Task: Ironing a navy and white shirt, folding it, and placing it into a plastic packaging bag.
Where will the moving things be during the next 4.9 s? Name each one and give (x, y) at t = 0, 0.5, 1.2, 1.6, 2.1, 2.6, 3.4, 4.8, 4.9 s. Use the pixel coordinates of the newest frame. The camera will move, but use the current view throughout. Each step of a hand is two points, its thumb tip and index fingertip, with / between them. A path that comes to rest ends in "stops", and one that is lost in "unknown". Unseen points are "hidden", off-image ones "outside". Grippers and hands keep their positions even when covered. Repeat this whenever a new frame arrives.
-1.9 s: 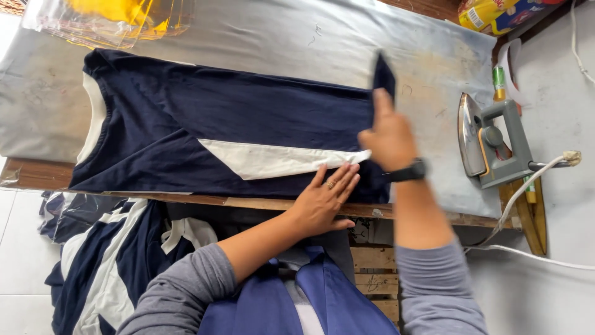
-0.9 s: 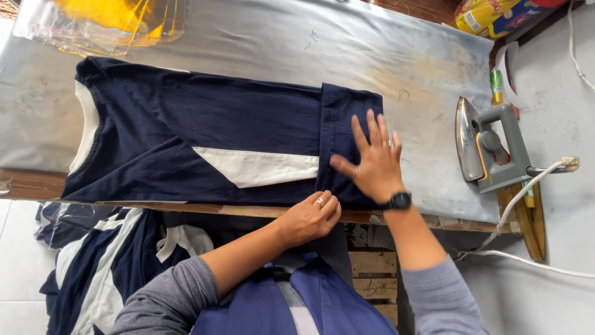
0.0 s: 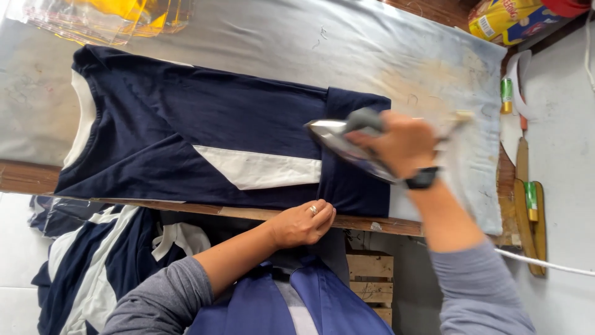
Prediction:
navy and white shirt: (228, 135) (228, 135) (228, 135) (272, 142) (310, 150) (313, 149) (293, 148) (295, 155) (295, 155)
gray clothes iron: (364, 147) (343, 166) (449, 168) (449, 168) (449, 168) (449, 168) (449, 168) (446, 141) (439, 140)
left hand: (329, 216)/(334, 209) (327, 221)/(330, 215) (326, 220)/(336, 215) (304, 204)/(319, 198) (295, 166)/(304, 146) (263, 129)/(274, 134) (240, 139)/(221, 111) (233, 214)/(225, 192) (234, 214)/(226, 191)
right hand: (346, 135)/(374, 132) (332, 160)/(372, 158) (378, 158)/(394, 139) (408, 165)/(413, 108) (375, 127)/(370, 103) (275, 188)/(268, 152) (312, 161)/(328, 124) (440, 111)/(474, 117) (424, 109)/(451, 115)

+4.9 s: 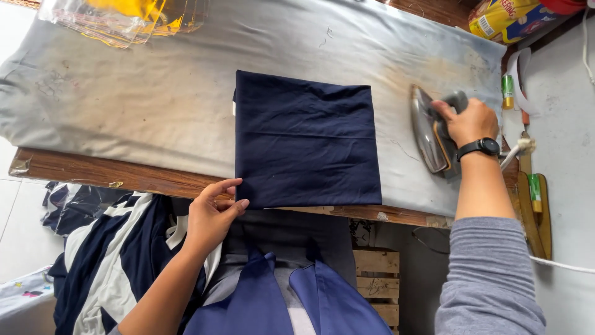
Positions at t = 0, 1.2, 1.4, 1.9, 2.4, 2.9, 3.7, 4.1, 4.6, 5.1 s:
navy and white shirt: (306, 141) (306, 141) (306, 141) (306, 141) (306, 141) (306, 141) (306, 141) (306, 141) (365, 71) (335, 106)
gray clothes iron: (442, 128) (285, 147) (312, 151) (375, 170) (363, 118) (307, 129) (393, 178) (469, 152) stops
left hand: (246, 203)/(238, 182) (242, 203)/(227, 184) (242, 205)/(225, 185) (244, 205)/(228, 184) (244, 205)/(228, 181) (242, 206)/(227, 180) (243, 208)/(228, 175) (279, 184)/(266, 153) (282, 187)/(266, 153) (273, 180)/(256, 151)
right hand: (426, 104)/(453, 109) (264, 149)/(291, 123) (303, 161)/(331, 142) (363, 174)/(394, 159) (332, 111)/(367, 102) (277, 143)/(305, 121) (385, 186)/(402, 175) (398, 127)/(421, 107) (393, 29)/(395, 5) (332, 161)/(315, 151)

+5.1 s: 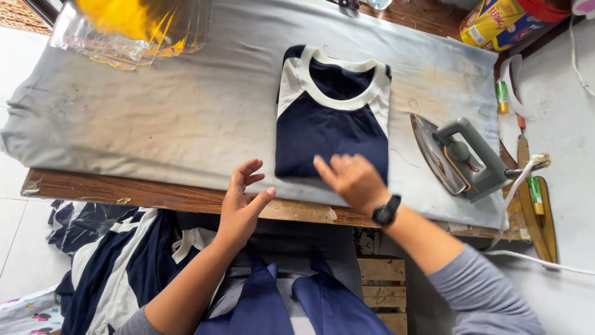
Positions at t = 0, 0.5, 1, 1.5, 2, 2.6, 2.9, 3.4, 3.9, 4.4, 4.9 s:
navy and white shirt: (333, 116) (334, 120) (331, 133) stops
gray clothes iron: (457, 156) (457, 156) (457, 156) (408, 132) (314, 129) (312, 137) (380, 164) (396, 117) (410, 164) (297, 117) (401, 153)
left hand: (275, 190)/(257, 162) (286, 174)/(273, 154) (282, 193)/(272, 172) (282, 180)/(277, 183) (271, 183)/(265, 175) (271, 187)/(261, 173) (272, 187)/(261, 174) (271, 185)/(262, 169) (273, 187)/(262, 170) (269, 190)/(256, 168) (270, 190)/(257, 166)
right hand: (332, 169)/(315, 160) (381, 166)/(389, 168) (398, 176)/(421, 168) (392, 123)/(423, 126) (301, 134)/(324, 118) (287, 136)/(325, 127) (365, 156)/(401, 164) (392, 94)/(420, 106) (399, 143)/(438, 159) (276, 108)/(307, 104) (394, 136)/(429, 151)

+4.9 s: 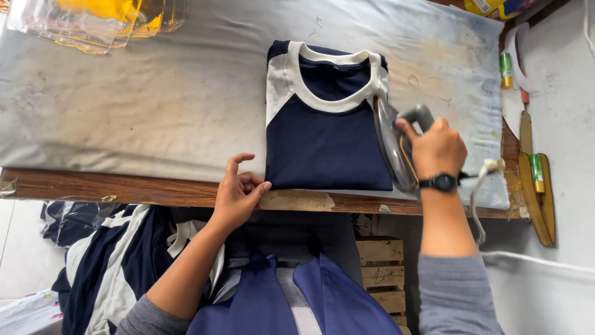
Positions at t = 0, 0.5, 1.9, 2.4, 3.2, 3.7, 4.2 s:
gray clothes iron: (404, 141) (418, 185) (297, 121) (418, 153) (468, 133) stops
left hand: (266, 184)/(251, 159) (268, 185)/(253, 160) (263, 183)/(246, 160) (264, 185)/(249, 160) (267, 187)/(255, 164) (220, 133)/(215, 114) (126, 64)/(130, 64)
right hand: (396, 122)/(433, 136) (408, 159)/(442, 180) (275, 115)/(305, 107) (408, 134)/(442, 147) (370, 126)/(390, 106) (301, 148)/(314, 115) (303, 150)/(315, 118)

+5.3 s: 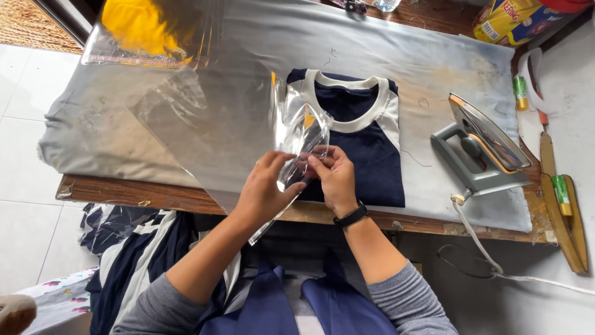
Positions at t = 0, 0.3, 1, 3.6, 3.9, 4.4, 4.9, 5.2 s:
clear plastic bag: (228, 140) (230, 135) (258, 156) (250, 149) (250, 149) (270, 155) (341, 159) (368, 169)
clear plastic bag: hidden hidden (186, 87) hidden (165, 33) (179, 52) (198, 55) (182, 61)
left hand: (303, 187)/(295, 156) (279, 182)/(285, 170) (151, 95)/(134, 55) unknown
right hand: (310, 157)/(315, 149) (314, 148)/(320, 146) (305, 171)/(311, 144) (345, 189)/(358, 161) (330, 205)/(340, 176) (350, 192)/(351, 174) (427, 185)/(423, 184) (460, 168)/(455, 161)

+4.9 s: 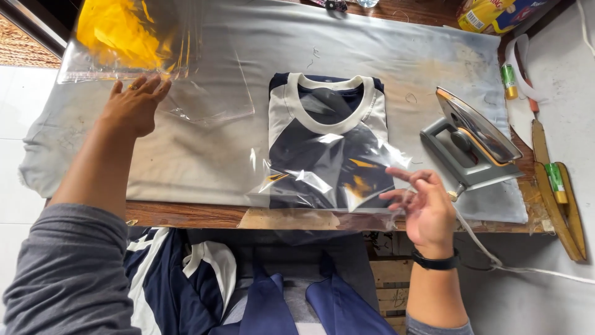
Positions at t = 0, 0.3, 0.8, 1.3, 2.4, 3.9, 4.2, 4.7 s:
navy and white shirt: (328, 141) (328, 141) (328, 141) (328, 141) (328, 138) (408, 249) (359, 244) (357, 223)
clear plastic bag: (325, 163) (350, 173) (362, 160) (314, 111) (207, 135) (243, 133) (285, 136) (279, 141)
clear plastic bag: (177, 63) (150, 74) stops
left hand: (138, 113)/(168, 81) (246, 143)/(252, 107) (335, 224)/(346, 218) (227, 137)/(305, 122) (201, 188)/(211, 156) (225, 200)/(250, 156) (261, 217)/(289, 173) (330, 221)/(363, 190)
right hand: (417, 183)/(412, 182) (446, 165)/(441, 157) (440, 166)/(444, 158) (489, 154)/(507, 145) (370, 143)/(353, 139) (445, 254)/(408, 250) (387, 236)/(367, 236) (361, 205)/(357, 195)

